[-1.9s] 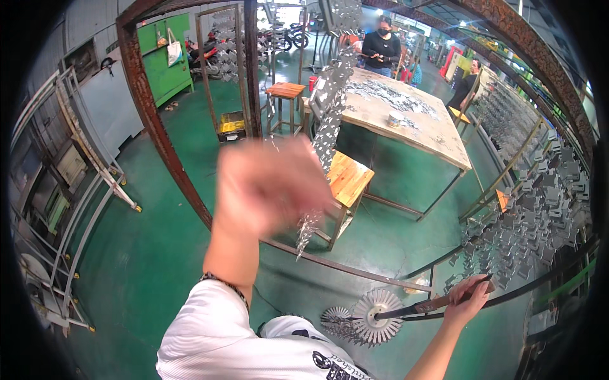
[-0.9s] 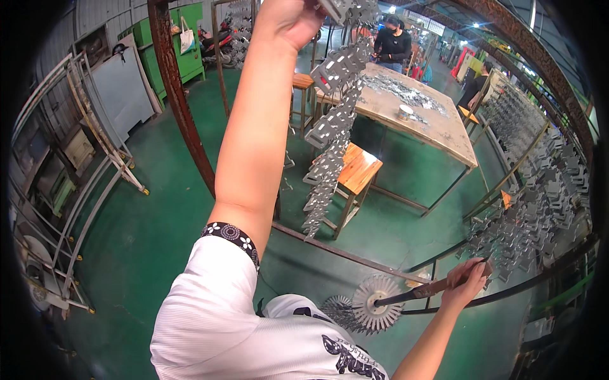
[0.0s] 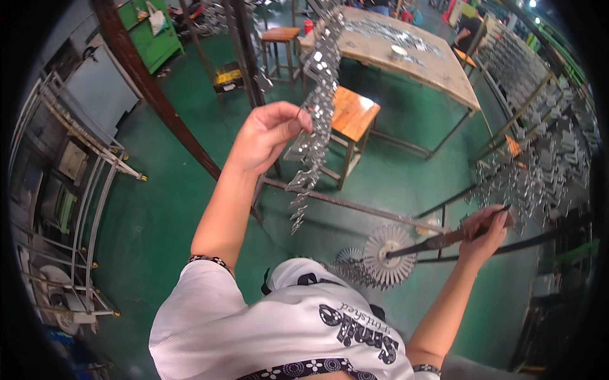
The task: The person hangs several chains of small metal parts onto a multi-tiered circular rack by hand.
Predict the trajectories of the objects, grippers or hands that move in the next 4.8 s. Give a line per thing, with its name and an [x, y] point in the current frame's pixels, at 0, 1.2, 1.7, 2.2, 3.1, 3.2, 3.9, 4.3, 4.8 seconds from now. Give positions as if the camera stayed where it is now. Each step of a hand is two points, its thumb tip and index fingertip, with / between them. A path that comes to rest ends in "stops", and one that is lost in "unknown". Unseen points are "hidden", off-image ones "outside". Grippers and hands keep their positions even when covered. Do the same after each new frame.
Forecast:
multi-tiered circular rack: [389, 256] [391, 235] [391, 230] [387, 240] [392, 255] [393, 256] [394, 257] [393, 256] [392, 252]
chain of small metal plates: [304, 171] [351, 265] [351, 266] hidden hidden hidden hidden hidden hidden
chain of small metal plates: hidden hidden hidden hidden [315, 60] [315, 60] [285, 96] [297, 173] [332, 231]
left hand: [298, 122]/[297, 124] [353, 262]/[356, 262] [354, 263]/[357, 262] [348, 240]/[353, 239] outside outside outside [294, 113]/[296, 107] [339, 217]/[341, 216]
right hand: [506, 212]/[489, 214] [521, 248]/[493, 239] [521, 241]/[491, 234] [511, 243]/[487, 236] [497, 241]/[478, 234] [497, 242]/[478, 234] [500, 241]/[481, 233] [502, 241]/[482, 233] [511, 241]/[486, 234]

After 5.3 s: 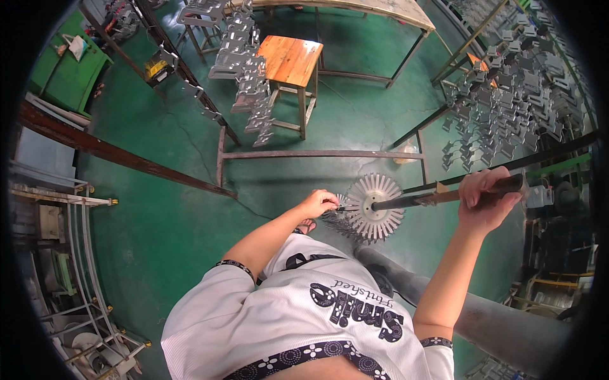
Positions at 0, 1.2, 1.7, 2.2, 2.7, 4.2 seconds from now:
multi-tiered circular rack: [374, 206] [375, 215] [376, 226] [376, 230] [379, 228] [369, 193]
chain of small metal plates: hidden hidden [210, 10] [223, 32] [209, 60] [330, 216]
right hand: [523, 201]/[489, 187] [512, 197]/[484, 186] [504, 189]/[476, 176] [502, 195]/[474, 181] [504, 194]/[475, 183] [516, 198]/[478, 184]

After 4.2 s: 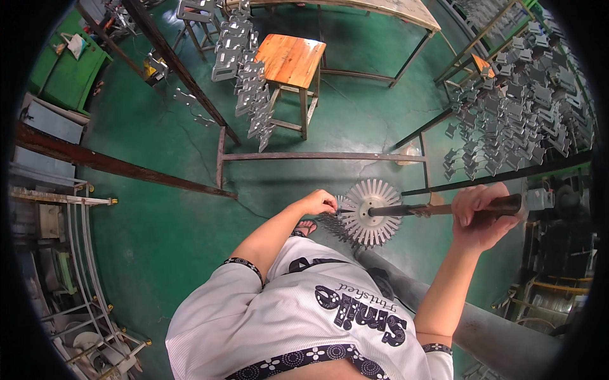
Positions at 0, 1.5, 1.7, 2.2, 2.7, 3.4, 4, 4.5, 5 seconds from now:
multi-tiered circular rack: [371, 212] [372, 227] [372, 236] [376, 243] [379, 241] [380, 234] [374, 215] [373, 208] [372, 224]
chain of small metal plates: hidden hidden [197, 3] outside [180, 73] [306, 201] [331, 222] [336, 225] hidden
right hand: [519, 225]/[482, 206] [500, 213]/[473, 195] [500, 214]/[472, 196] [502, 219]/[474, 201] [505, 222]/[478, 203] [513, 230]/[478, 208] [523, 230]/[486, 212] [526, 229]/[488, 213] [515, 227]/[481, 216]

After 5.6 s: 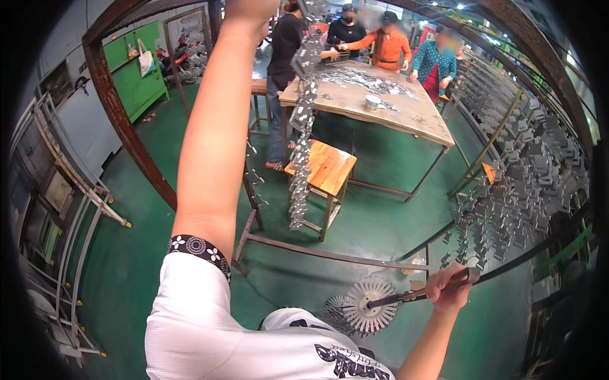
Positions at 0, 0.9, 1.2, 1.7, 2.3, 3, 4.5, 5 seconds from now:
multi-tiered circular rack: [370, 305] [374, 307] [374, 305] [374, 302] [376, 294] [377, 287] [372, 286] [372, 298]
chain of small metal plates: [302, 119] [280, 139] [282, 185] [311, 261] [336, 298] [338, 313] [337, 312] hidden
left hand: outside outside [277, 67]/[281, 57] [317, 230]/[318, 227] [339, 287]/[341, 285] [342, 309]/[345, 305] [339, 307]/[342, 304] [291, 74]/[294, 67]
right hand: [472, 288]/[445, 287] [468, 286]/[444, 285] [472, 282]/[447, 282] [481, 281]/[453, 283] [494, 286]/[460, 286] [500, 287]/[463, 285] [493, 286]/[457, 283] [484, 286]/[454, 286]

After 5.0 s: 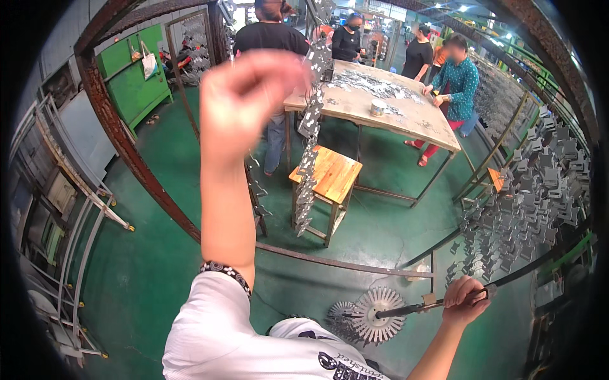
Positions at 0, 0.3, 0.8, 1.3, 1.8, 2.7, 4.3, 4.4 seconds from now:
multi-tiered circular rack: [379, 314] [379, 321] [381, 324] [386, 323] [390, 322] [389, 307] [387, 322] [387, 323]
chain of small metal plates: hidden [313, 119] [305, 124] [296, 189] [325, 274] [343, 318] hidden hidden
left hand: [301, 85]/[303, 77] outside outside [289, 56]/[294, 52] [328, 241]/[329, 239] [347, 312]/[347, 310] outside outside
right hand: [491, 304]/[462, 303] [488, 307]/[459, 305] [487, 309]/[459, 306] [486, 308]/[459, 306] [490, 314]/[460, 309] [502, 313]/[466, 307] [488, 315]/[459, 310] [488, 314]/[459, 310]

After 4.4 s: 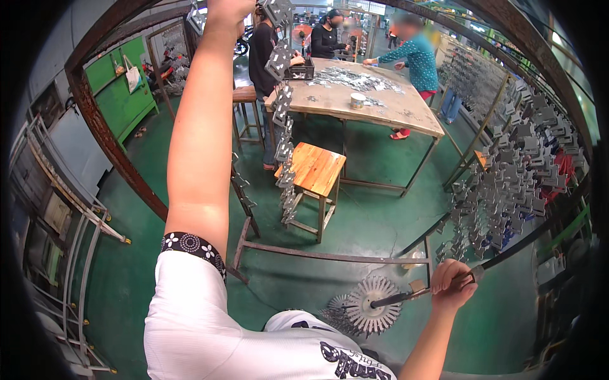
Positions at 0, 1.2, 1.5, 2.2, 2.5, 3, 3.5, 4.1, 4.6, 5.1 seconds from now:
multi-tiered circular rack: [373, 305] [373, 306] [373, 305] [372, 304] [372, 303] [374, 292] [368, 283] [358, 283] [356, 293] [361, 299]
chain of small metal plates: [283, 114] [269, 209] [287, 231] [298, 260] [305, 273] [331, 300] [336, 311] [334, 309] hidden hidden
chain of small metal plates: hidden hidden hidden hidden hidden hidden hidden hidden [274, 135] [285, 123]
left hand: outside [254, 135]/[256, 132] [273, 177]/[273, 175] [304, 225]/[304, 224] [313, 249]/[314, 249] [330, 288]/[331, 288] [337, 305]/[338, 303] [335, 305]/[339, 301] [273, 73]/[275, 68] outside

